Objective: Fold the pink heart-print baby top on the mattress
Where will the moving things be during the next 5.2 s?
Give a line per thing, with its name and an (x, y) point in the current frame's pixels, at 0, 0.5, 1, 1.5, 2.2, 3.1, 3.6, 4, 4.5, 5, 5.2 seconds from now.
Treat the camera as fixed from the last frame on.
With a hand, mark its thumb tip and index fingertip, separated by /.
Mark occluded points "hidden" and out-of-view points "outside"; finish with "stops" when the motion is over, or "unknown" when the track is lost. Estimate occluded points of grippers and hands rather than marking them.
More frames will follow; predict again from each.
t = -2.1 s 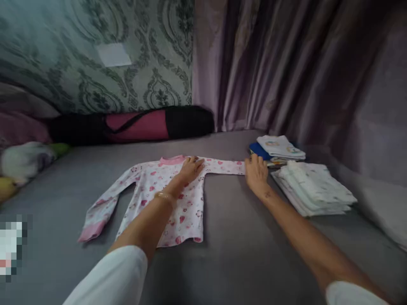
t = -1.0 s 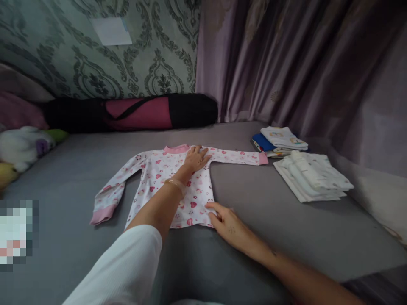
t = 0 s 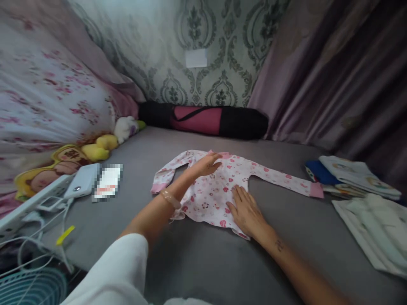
left hand: (222, 163)/(224, 157) (165, 176)/(158, 177) (145, 156)/(150, 155) (134, 157)/(139, 155) (141, 151)/(141, 150) (164, 147)/(167, 145) (202, 152)/(202, 154) (194, 151)/(193, 148) (167, 208)/(164, 211) (177, 210)/(172, 212) (178, 204)/(173, 203)
right hand: (229, 202)/(231, 188) (214, 166)/(209, 165) (193, 158)/(192, 155) (195, 149)/(194, 151) (191, 149)/(192, 150) (203, 146)/(199, 144) (233, 156)/(231, 155) (232, 154)/(229, 149) (201, 177)/(198, 178) (246, 237)/(247, 226) (245, 233)/(243, 220)

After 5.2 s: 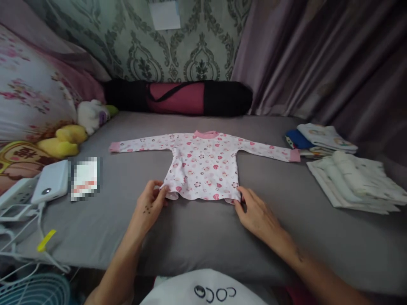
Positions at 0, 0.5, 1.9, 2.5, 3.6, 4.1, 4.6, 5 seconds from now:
left hand: (171, 187)/(165, 188) (157, 195)/(160, 184) (155, 182)/(156, 188) (153, 189)/(147, 193) (207, 192)/(211, 189) (198, 170)/(193, 157) (202, 193)/(201, 174) (176, 140)/(179, 139)
right hand: (238, 201)/(235, 191) (246, 199)/(236, 190) (170, 142)/(168, 144) (166, 147)/(164, 146) (237, 180)/(242, 190) (215, 165)/(221, 154) (210, 192)/(205, 177) (210, 158)/(205, 159)

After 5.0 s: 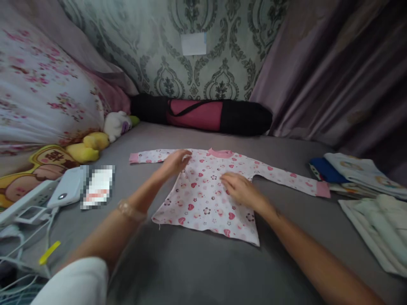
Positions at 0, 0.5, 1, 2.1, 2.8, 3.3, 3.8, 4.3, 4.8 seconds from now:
left hand: (190, 159)/(193, 157) (185, 151)/(186, 151) (196, 159)/(199, 155) (169, 157)/(170, 152) (143, 152)/(138, 151) (190, 154)/(190, 145) (188, 153)/(186, 146) (171, 155)/(167, 150) (147, 154)/(137, 152)
right hand: (223, 183)/(218, 182) (219, 153)/(215, 152) (233, 154)/(229, 147) (276, 171)/(284, 168) unknown

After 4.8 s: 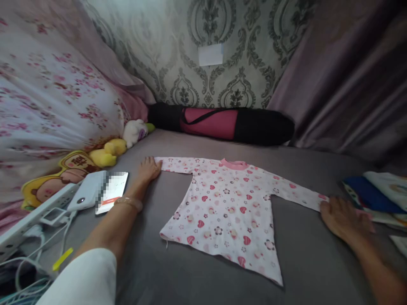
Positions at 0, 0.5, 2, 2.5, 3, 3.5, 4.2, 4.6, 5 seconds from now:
pink heart-print baby top: (229, 208) (229, 208) (229, 208) (229, 208) (229, 208) (219, 202) (230, 210) (228, 209) (231, 213)
left hand: (160, 162)/(151, 159) (223, 190)/(223, 174) (221, 228)/(224, 203) (215, 248)/(220, 216) (210, 243)/(219, 216) (275, 256)/(282, 241) (320, 178)/(314, 192) (302, 170)/(303, 169) (262, 138)/(259, 137)
right hand: (325, 202)/(326, 200) (241, 195)/(235, 182) (236, 229)/(224, 210) (235, 258)/(218, 234) (236, 259)/(223, 232) (371, 228)/(368, 227) (327, 199)/(322, 201) (292, 224)/(290, 233) (275, 255)/(275, 258)

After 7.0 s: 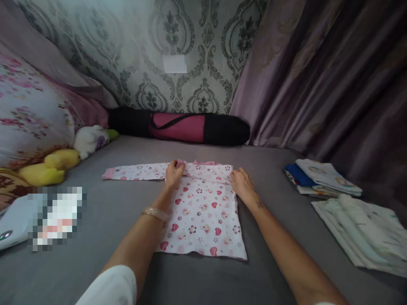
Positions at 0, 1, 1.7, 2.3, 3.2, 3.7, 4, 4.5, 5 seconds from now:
pink heart-print baby top: (202, 206) (202, 208) (202, 206) (203, 206) (197, 204) (198, 202) (199, 203) (200, 203) (194, 206)
left hand: (183, 165)/(182, 164) (180, 169)/(181, 166) (197, 174)/(188, 165) (194, 174)/(188, 166) (119, 172)/(109, 174) (114, 172)/(103, 176) (115, 173)/(106, 174) (112, 167)/(106, 166) (135, 134)/(129, 132)
right hand: (232, 176)/(230, 177) (232, 169)/(227, 167) (204, 179)/(207, 170) (219, 178)/(227, 170) (211, 174)/(217, 165) (168, 175)/(174, 166) (168, 176)/(176, 165) (169, 176)/(173, 167) (181, 166)/(179, 162)

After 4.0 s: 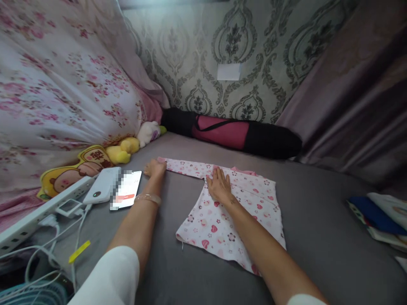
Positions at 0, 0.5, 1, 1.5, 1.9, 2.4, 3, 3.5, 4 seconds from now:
left hand: (164, 164)/(157, 163) (163, 158)/(159, 157) (193, 134)/(188, 131) (262, 172)/(258, 166) (212, 166)/(218, 160) (219, 172)/(222, 168) (223, 176)/(222, 168) (233, 178)/(232, 170) (227, 178)/(221, 168)
right hand: (209, 177)/(215, 168) (209, 177)/(212, 169) (223, 170)/(220, 166) (273, 179)/(256, 177) (259, 181)/(258, 181) (272, 186)/(271, 187) (276, 190)/(277, 191) (235, 184)/(235, 174) (249, 191)/(252, 181)

